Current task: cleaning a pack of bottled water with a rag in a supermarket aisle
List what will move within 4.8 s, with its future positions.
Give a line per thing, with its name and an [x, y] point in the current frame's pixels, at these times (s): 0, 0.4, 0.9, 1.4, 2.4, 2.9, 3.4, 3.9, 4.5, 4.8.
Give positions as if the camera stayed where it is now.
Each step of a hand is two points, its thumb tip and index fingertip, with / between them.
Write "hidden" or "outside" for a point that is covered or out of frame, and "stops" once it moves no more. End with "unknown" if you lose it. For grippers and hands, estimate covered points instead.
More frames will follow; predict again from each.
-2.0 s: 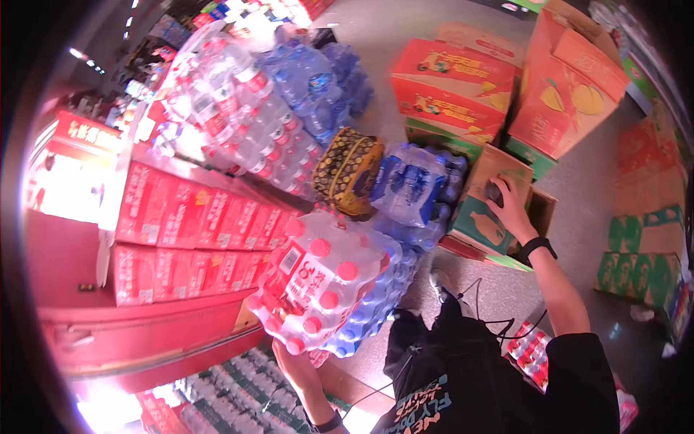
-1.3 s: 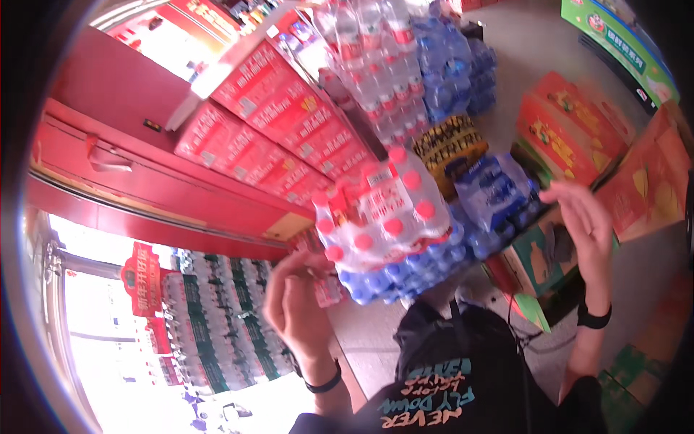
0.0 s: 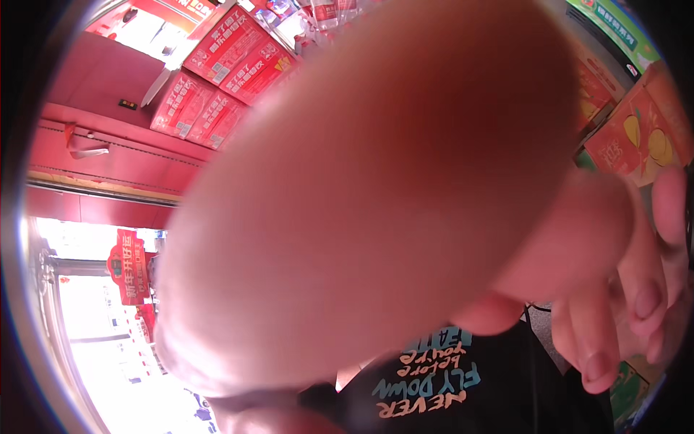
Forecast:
red-capped water bottle pack: [354, 143] [354, 143] [354, 143] [354, 143] [366, 157] [362, 154] [331, 253] [298, 395] outside outside
left hand: [113, 211]/[187, 143] [125, 209]/[221, 210] [200, 341]/[148, 170] [227, 219]/[206, 163] [294, 187]/[323, 189] [322, 180]/[322, 188] [304, 295]/[321, 300] [306, 426]/[328, 423] outside outside
right hand: [620, 337]/[627, 233] [616, 353]/[622, 230] [582, 358]/[547, 208] [456, 120]/[432, 97] [427, 114]/[420, 126] [414, 129]/[432, 127] [341, 206]/[352, 197] [273, 361]/[282, 353] [242, 420]/[240, 414] [228, 430]/[226, 424]

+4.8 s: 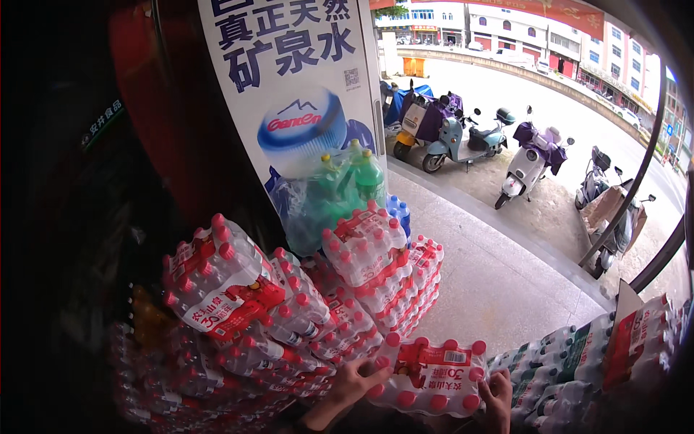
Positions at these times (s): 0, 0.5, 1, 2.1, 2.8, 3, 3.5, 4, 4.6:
red-capped water bottle pack: [430, 376] [465, 253] [433, 232] [422, 252] [418, 254] [417, 255] [408, 255] hidden hidden
left hand: [389, 371]/[376, 375] [445, 258]/[433, 270] [427, 239]/[425, 255] [416, 258]/[418, 270] [412, 258]/[415, 276] [414, 260]/[416, 278] [444, 312]/[440, 314] [431, 382]/[429, 381] outside
right hand: [477, 382]/[485, 389] [497, 236]/[502, 245] [455, 209]/[453, 212] [422, 226]/[429, 226] [419, 225]/[430, 224] [418, 225]/[429, 225] [440, 224]/[442, 223] [396, 331]/[395, 326] outside

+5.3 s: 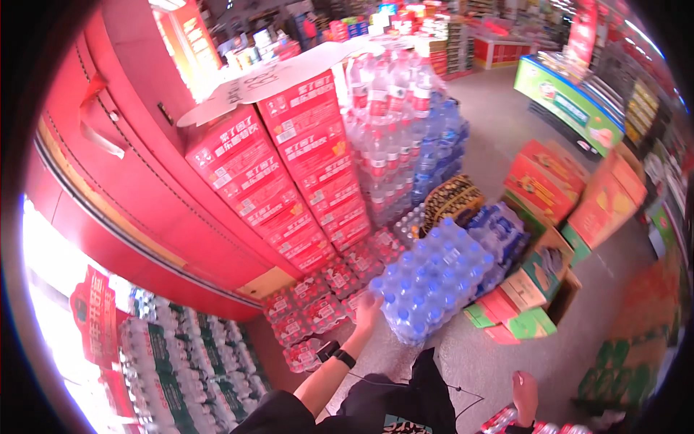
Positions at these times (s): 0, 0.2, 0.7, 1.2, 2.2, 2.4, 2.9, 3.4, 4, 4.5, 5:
red-capped water bottle pack: hidden [410, 271] [410, 271] [410, 271] [412, 276] [417, 271] [418, 267] [381, 242] [388, 157] [441, 241] [429, 239]
dark gray rag: [550, 260] [550, 260] [550, 260] [550, 260] [550, 260] [550, 260] [550, 260] [550, 260] [550, 260] [554, 259] [504, 236]
left hand: [387, 295]/[380, 291] [378, 314]/[379, 315] [377, 297]/[378, 300] [392, 291]/[382, 296] [396, 293]/[397, 292] [405, 293]/[404, 294] [397, 274]/[391, 282] [379, 235]/[377, 243] [399, 230]/[397, 237] [366, 257]/[369, 250] [356, 266]/[366, 272]
right hand: [515, 379]/[520, 378] [494, 313]/[498, 298] [467, 317]/[478, 289] [476, 313]/[480, 298] [469, 320]/[474, 314] [467, 315]/[473, 308] [461, 297]/[468, 287] [445, 293]/[448, 293] [458, 294]/[460, 293] [544, 270]/[558, 254] [505, 231]/[496, 223]

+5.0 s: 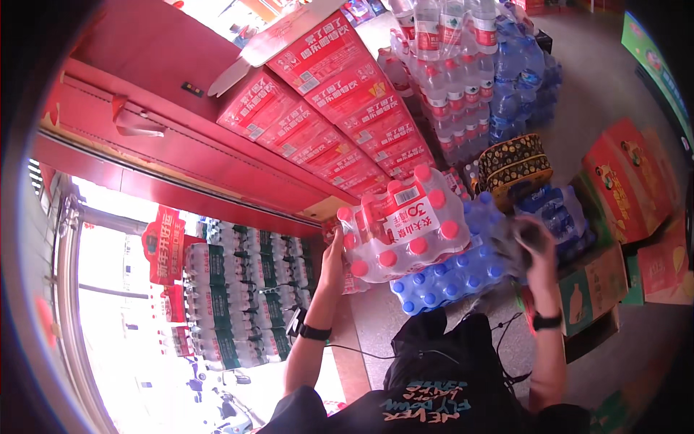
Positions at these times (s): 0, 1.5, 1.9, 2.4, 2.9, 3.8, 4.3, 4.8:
red-capped water bottle pack: [403, 226] [444, 240] [456, 237] [456, 235] [460, 238] [461, 239] [465, 239] [456, 235]
dark gray rag: [516, 244] [501, 235] [456, 235] [438, 272] [431, 282] [461, 278] [453, 280] [476, 274]
left hand: [339, 230]/[355, 235] [404, 262]/[404, 260] [416, 249]/[418, 257] [399, 249]/[406, 257] [396, 249]/[408, 251] [395, 244]/[408, 242] [396, 246]/[410, 250] [395, 257]/[398, 246]
right hand: [520, 238]/[516, 221] [491, 236]/[502, 207] [453, 247]/[461, 239] [439, 282]/[432, 282] [424, 292]/[414, 292] [444, 291]/[444, 291] [442, 296]/[440, 297] [468, 284]/[462, 284]

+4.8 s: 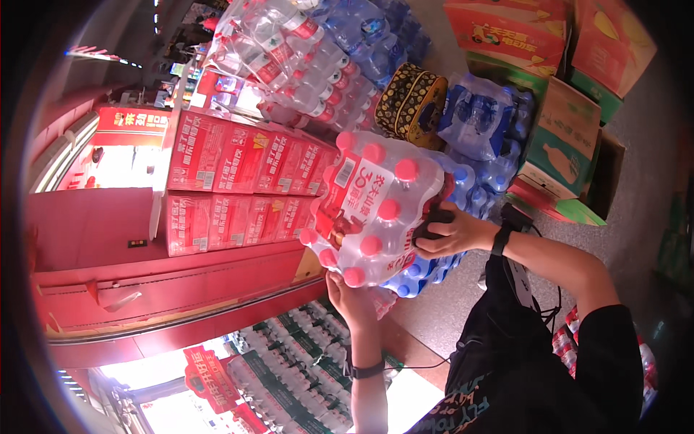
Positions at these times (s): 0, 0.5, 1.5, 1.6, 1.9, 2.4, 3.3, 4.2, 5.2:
red-capped water bottle pack: [372, 208] [378, 214] [383, 214] [383, 213] [387, 211] [382, 199] [384, 208] [362, 206] [363, 208]
dark gray rag: [433, 222] [435, 211] [384, 177] [386, 175] [383, 187] [333, 253] [353, 175] [317, 222] [329, 226]
left hand: [343, 266]/[342, 255] [343, 277]/[341, 263] [353, 277]/[368, 276] [353, 277]/[365, 277] [360, 267]/[341, 251] [364, 267]/[349, 214] [369, 264]/[354, 217] [343, 266]/[332, 220] [338, 218]/[333, 212]
right hand: [431, 237]/[424, 242] [428, 233]/[424, 236] [396, 188]/[365, 173] [397, 187]/[367, 171] [391, 200]/[368, 185] [335, 269]/[320, 259] [363, 187]/[341, 169] [326, 236]/[306, 221] [376, 197]/[380, 162]

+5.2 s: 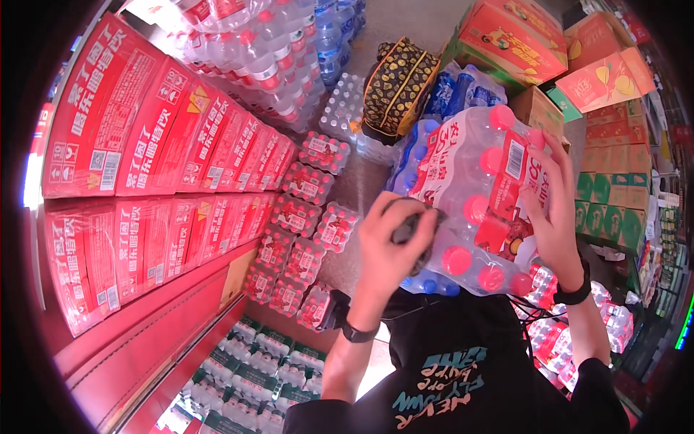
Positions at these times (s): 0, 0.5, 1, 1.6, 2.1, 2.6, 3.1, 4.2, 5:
red-capped water bottle pack: [483, 201] [472, 206] [463, 209] [472, 214] [470, 216] [474, 214] [474, 220] [448, 161] [449, 177]
dark gray rag: [414, 231] [403, 223] [390, 220] [414, 179] [425, 158] [426, 159] [476, 110] [492, 286] [326, 234]
left hand: [430, 217]/[423, 209] [426, 214]/[422, 209] [402, 202]/[400, 203] [420, 153]/[416, 154] [433, 133]/[428, 133] [427, 141]/[423, 140] [472, 86]/[467, 83] [404, 138]/[398, 142] [267, 229]/[272, 212]
right hand: [525, 187]/[531, 149] [515, 190]/[527, 151] [513, 192]/[526, 152] [518, 196]/[530, 154] [513, 200]/[526, 157] [521, 197]/[533, 157] [518, 196]/[530, 155] [550, 287]/[552, 271] [585, 292]/[586, 283]

